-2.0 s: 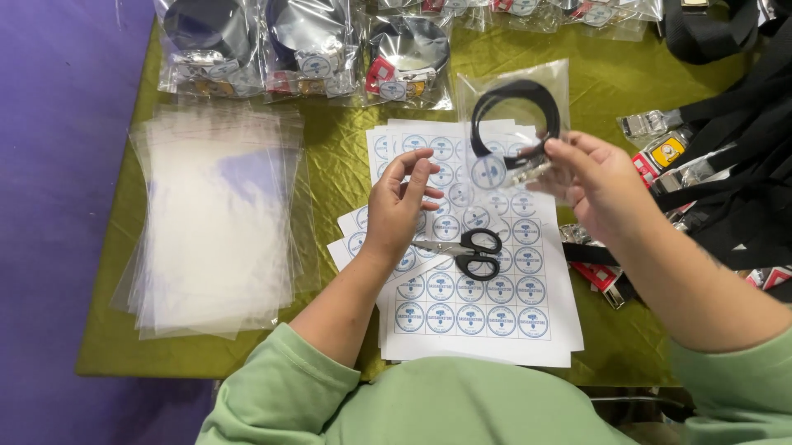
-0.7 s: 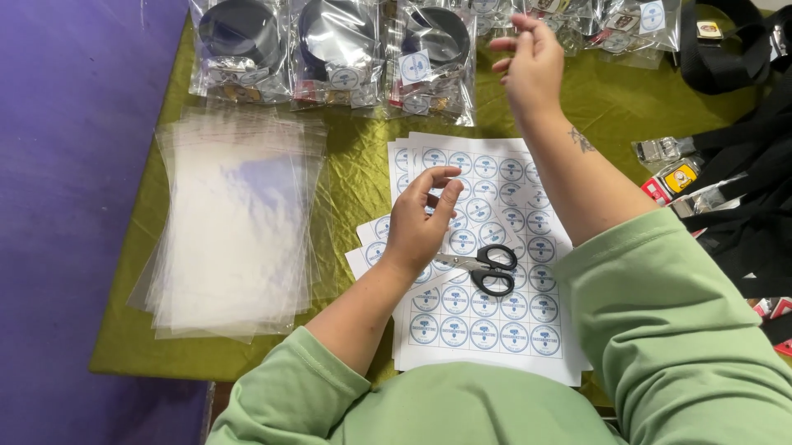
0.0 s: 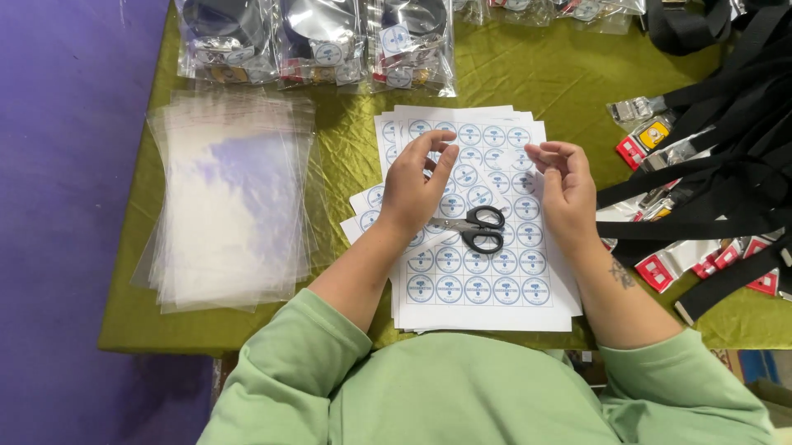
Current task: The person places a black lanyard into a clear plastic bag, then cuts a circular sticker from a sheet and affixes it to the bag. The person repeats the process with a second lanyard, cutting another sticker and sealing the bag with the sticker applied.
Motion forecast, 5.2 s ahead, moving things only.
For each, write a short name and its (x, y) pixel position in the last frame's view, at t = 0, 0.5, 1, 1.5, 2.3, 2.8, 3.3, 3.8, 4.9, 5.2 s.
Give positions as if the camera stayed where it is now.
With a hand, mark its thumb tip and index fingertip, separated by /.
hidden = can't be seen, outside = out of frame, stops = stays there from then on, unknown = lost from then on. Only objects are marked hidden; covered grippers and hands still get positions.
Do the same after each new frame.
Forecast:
black belt with metal tip: (705, 230) (705, 230) (705, 230) (705, 230) (675, 155) (683, 122) stops
black belt with buckle and red tag: hidden hidden hidden hidden (606, 225) (606, 225) (581, 179) (503, 170) (661, 213) (661, 213)
left hand: (453, 145)/(451, 138) (453, 148)/(452, 143) (442, 143)/(445, 141) (446, 146)/(450, 141) (454, 156)/(457, 152) (460, 167)/(463, 163) (502, 215)/(492, 163) (481, 184)/(487, 165) (492, 205)/(500, 197) (488, 203)/(497, 196)
right hand: (552, 176)/(541, 148) (560, 179)/(548, 152) (543, 172)/(533, 158) (632, 159)/(622, 158) (690, 162)/(683, 151) (591, 193)/(632, 172) (596, 163)/(596, 134) (522, 185)/(503, 162) (698, 221)/(726, 216) (662, 220)/(705, 198)

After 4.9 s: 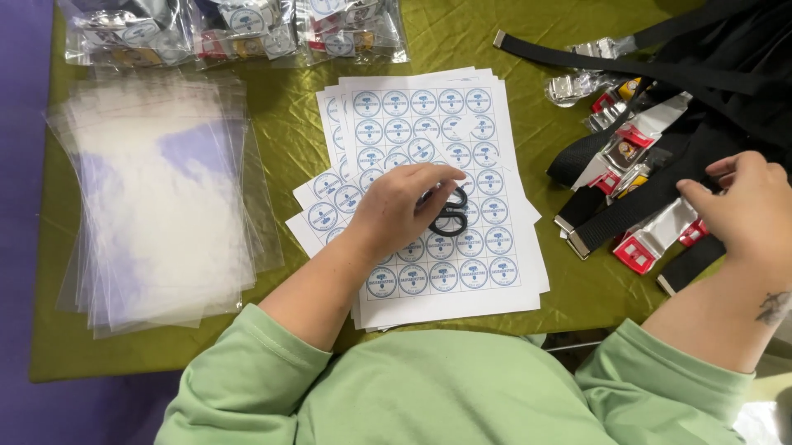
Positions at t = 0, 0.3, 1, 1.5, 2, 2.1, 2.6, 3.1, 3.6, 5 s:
black belt with buckle and red tag: (656, 235) (656, 235) (454, 193) (446, 108) (498, 68) (499, 103) (521, 130) (483, 164) (481, 167) (413, 94)
left hand: (452, 188)/(460, 179) (448, 187)/(457, 178) (470, 214)/(457, 142) (341, 122)/(341, 104) (148, 113)/(134, 94) (171, 106)/(161, 84) (270, 95)/(265, 54) (378, 136)/(378, 112) (385, 135)/(386, 127) (286, 121)/(297, 118)
right hand: (684, 182)/(713, 175) (644, 187)/(691, 158) (482, 158)/(486, 148) (541, 120)/(533, 114) (722, 105)/(714, 71) (768, 81)/(753, 57) (660, 47)/(656, 23) (592, 118)/(605, 47) (551, 131)/(531, 118) (529, 125)/(530, 115)

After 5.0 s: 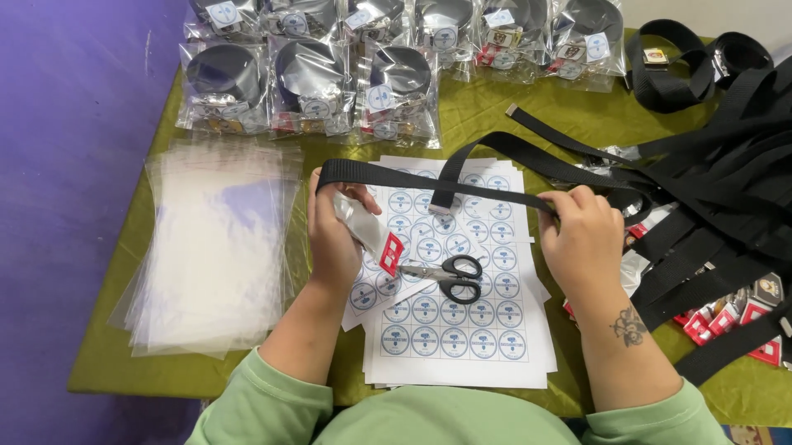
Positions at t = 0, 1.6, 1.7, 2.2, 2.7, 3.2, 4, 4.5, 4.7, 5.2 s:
black belt with buckle and red tag: (445, 185) (440, 137) (435, 139) (412, 208) (456, 181) (458, 159) (419, 149) stops
left hand: (337, 187)/(346, 186) (457, 241)/(445, 200) (452, 235)/(439, 197) (407, 192)/(398, 202) (377, 181)/(371, 185) (415, 199)/(403, 179) (375, 201)/(366, 231) (366, 230)/(386, 220) (383, 234)/(387, 230) (408, 252)/(415, 232)

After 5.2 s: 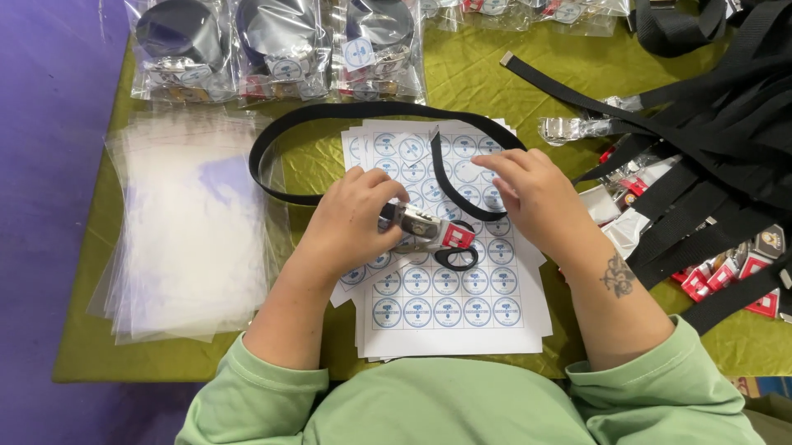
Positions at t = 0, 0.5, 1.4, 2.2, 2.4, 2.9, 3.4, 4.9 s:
black belt with buckle and red tag: (396, 112) (393, 112) (385, 110) (387, 110) (389, 110) (393, 109) (390, 109) (423, 154)
black-handled scissors: (445, 250) (445, 250) (445, 250) (445, 250) (446, 256) (448, 279) stops
left hand: (396, 223)/(402, 202) (420, 197)/(421, 165) (429, 227)/(425, 211) (451, 229)/(437, 183) (454, 236)/(446, 193) (455, 243)/(451, 214) (447, 219)/(447, 205) (443, 222)/(442, 212)
right hand: (496, 181)/(477, 160) (475, 200)/(456, 174) (486, 178)/(473, 171) (499, 188)/(486, 160) (499, 182)/(488, 165) (509, 163)/(503, 159) (490, 174)/(492, 172) (462, 203)/(462, 194)

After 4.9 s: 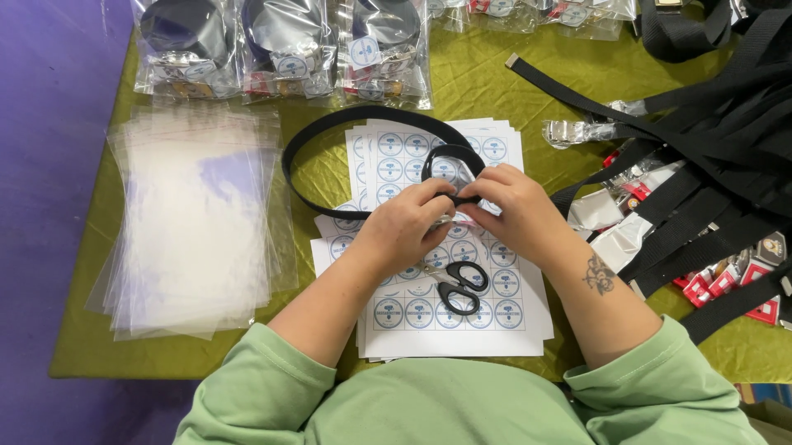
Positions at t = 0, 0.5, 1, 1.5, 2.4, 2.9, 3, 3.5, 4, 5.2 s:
black belt with buckle and red tag: (427, 155) (429, 160) (428, 160) (426, 158) (421, 158) (441, 147) (442, 147) (458, 141) (474, 157) (461, 158)
left hand: (447, 223)/(446, 214) (447, 226)/(447, 216) (444, 224)/(445, 216) (442, 221)/(443, 215) (441, 221)/(438, 216) (437, 216)/(438, 210) (437, 215)/(437, 207) (417, 204)/(426, 195) (442, 222)/(461, 211) (436, 200)/(438, 196)
right hand: (465, 205)/(466, 196) (460, 212)/(460, 199) (460, 210)/(460, 198) (467, 204)/(466, 188) (483, 194)/(455, 182) (469, 189)/(463, 176) (465, 193)/(460, 179) (479, 178)/(477, 166) (480, 188)/(483, 177) (488, 192)/(481, 180)

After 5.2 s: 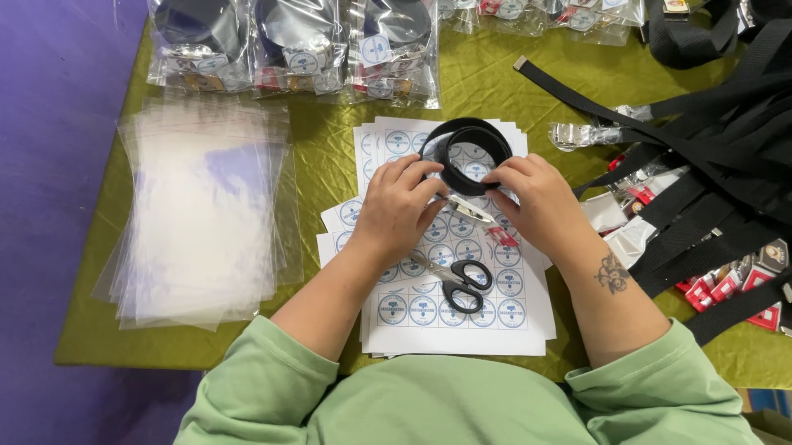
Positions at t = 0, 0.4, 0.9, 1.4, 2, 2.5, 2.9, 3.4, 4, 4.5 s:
black belt with buckle and red tag: (468, 158) (472, 167) (469, 168) (473, 168) (449, 150) (480, 154) (492, 156) (498, 152) (522, 123) (449, 165)
empty clear plastic bag: (205, 215) (205, 215) (205, 215) (205, 215) (205, 215) (205, 215) (202, 207) (185, 194) (387, 193) (368, 185)
left hand: (441, 199)/(444, 195) (443, 207)/(451, 193) (440, 200)/(441, 190) (458, 194)/(440, 157) (428, 192)/(453, 170) (326, 136)/(292, 98) (258, 158)/(237, 145) (245, 144)/(234, 127) (434, 204)/(438, 165) (434, 178)/(439, 167)
right hand: (493, 192)/(487, 180) (476, 201)/(472, 182) (467, 208)/(467, 190) (489, 179)/(491, 152) (480, 189)/(505, 133) (478, 191)/(480, 180) (482, 198)/(488, 177) (488, 185)/(494, 176) (519, 150)/(525, 150) (464, 207)/(469, 185)

